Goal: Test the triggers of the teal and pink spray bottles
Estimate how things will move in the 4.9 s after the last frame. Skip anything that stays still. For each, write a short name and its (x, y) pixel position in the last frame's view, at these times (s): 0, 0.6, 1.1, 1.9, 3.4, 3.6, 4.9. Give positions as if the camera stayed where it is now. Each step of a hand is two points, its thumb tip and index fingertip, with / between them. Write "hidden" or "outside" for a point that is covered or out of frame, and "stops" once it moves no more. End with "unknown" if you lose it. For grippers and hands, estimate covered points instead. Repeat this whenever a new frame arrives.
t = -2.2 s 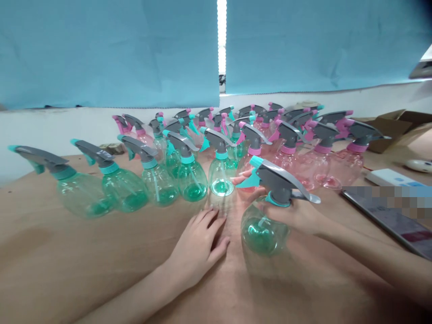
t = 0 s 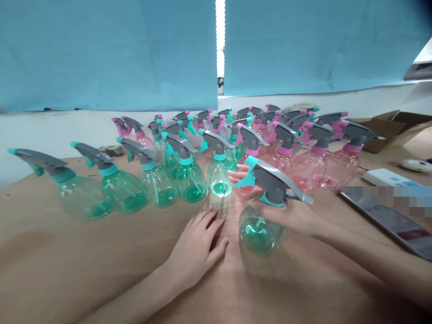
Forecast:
right hand: (252, 204)/(240, 193) (254, 203)/(242, 191) (254, 204)/(249, 201) (261, 207)/(256, 210) (254, 201)/(250, 198) (255, 200)/(251, 199) (256, 203)/(253, 200)

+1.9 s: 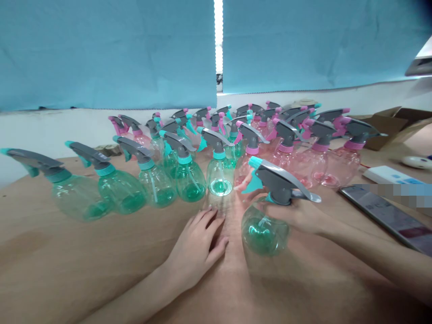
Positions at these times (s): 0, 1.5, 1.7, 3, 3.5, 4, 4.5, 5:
right hand: (261, 207)/(256, 209) (255, 200)/(250, 197) (256, 200)/(251, 198) (257, 202)/(253, 199) (261, 205)/(255, 198) (257, 204)/(248, 195) (256, 202)/(249, 197) (254, 201)/(250, 200)

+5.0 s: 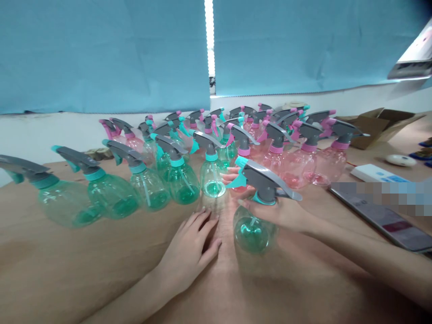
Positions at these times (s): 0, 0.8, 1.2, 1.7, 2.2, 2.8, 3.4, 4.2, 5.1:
teal spray bottle with grey head: (260, 211) (260, 210) (260, 211) (262, 224) (265, 236) (259, 232) (258, 232) (254, 215) (256, 211)
right hand: (245, 202)/(241, 201) (245, 203)/(243, 202) (247, 204)/(247, 204) (253, 221)/(245, 217) (256, 234)/(270, 241) (237, 226)/(221, 218) (231, 228)/(216, 215) (239, 207)/(237, 208) (240, 206)/(222, 190)

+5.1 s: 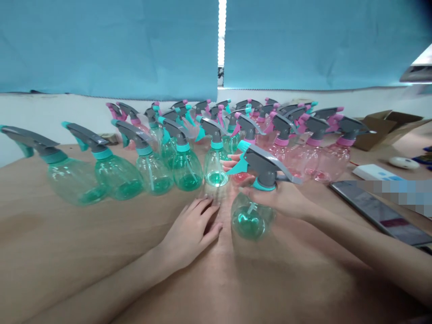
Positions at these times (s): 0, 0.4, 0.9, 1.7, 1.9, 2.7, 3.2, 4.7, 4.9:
right hand: (242, 191)/(226, 174) (240, 190)/(236, 187) (243, 191)/(239, 191) (245, 191)/(241, 191) (240, 192)/(235, 183) (237, 192)/(235, 186) (239, 191)/(235, 183) (247, 191)/(240, 190) (247, 191)/(244, 190)

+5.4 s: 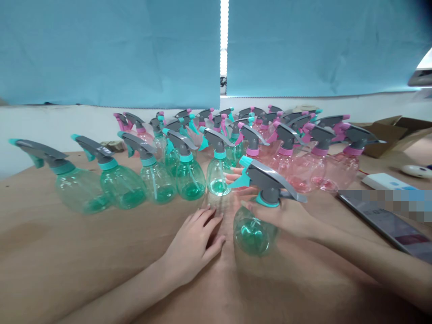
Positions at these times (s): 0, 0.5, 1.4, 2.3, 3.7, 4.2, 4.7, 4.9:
teal spray bottle with grey head: (261, 211) (252, 212) outside (31, 199) (29, 190) stops
teal spray bottle with grey head: (76, 181) (76, 181) (76, 181) (80, 192) (139, 249) (238, 227) (253, 216) (253, 214)
left hand: (222, 236)/(224, 218) (224, 243)/(225, 215) (24, 272)/outside (53, 208)/(21, 194) (151, 287)/(140, 231) (251, 273)/(235, 208) (228, 251)/(221, 213) (228, 248)/(222, 215)
right hand: (242, 204)/(231, 193) (233, 204)/(229, 201) outside/(19, 207) (52, 201)/(83, 180) (107, 275)/(140, 229) (226, 214)/(218, 191) (242, 205)/(225, 182) (242, 205)/(223, 184)

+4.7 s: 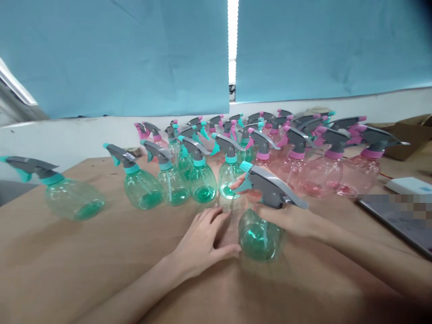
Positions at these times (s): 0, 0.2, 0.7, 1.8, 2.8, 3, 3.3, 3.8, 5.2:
left hand: (241, 252)/(233, 215) (240, 249)/(233, 216) (237, 247)/(233, 218) (233, 241)/(231, 218) (231, 238)/(231, 218) unknown
right hand: (255, 206)/(237, 184) (254, 207)/(236, 186) (258, 210)/(252, 207) (250, 202)/(241, 192) (254, 204)/(239, 193) (254, 204)/(236, 186) (255, 205)/(238, 191) (257, 205)/(247, 199) (248, 200)/(237, 181)

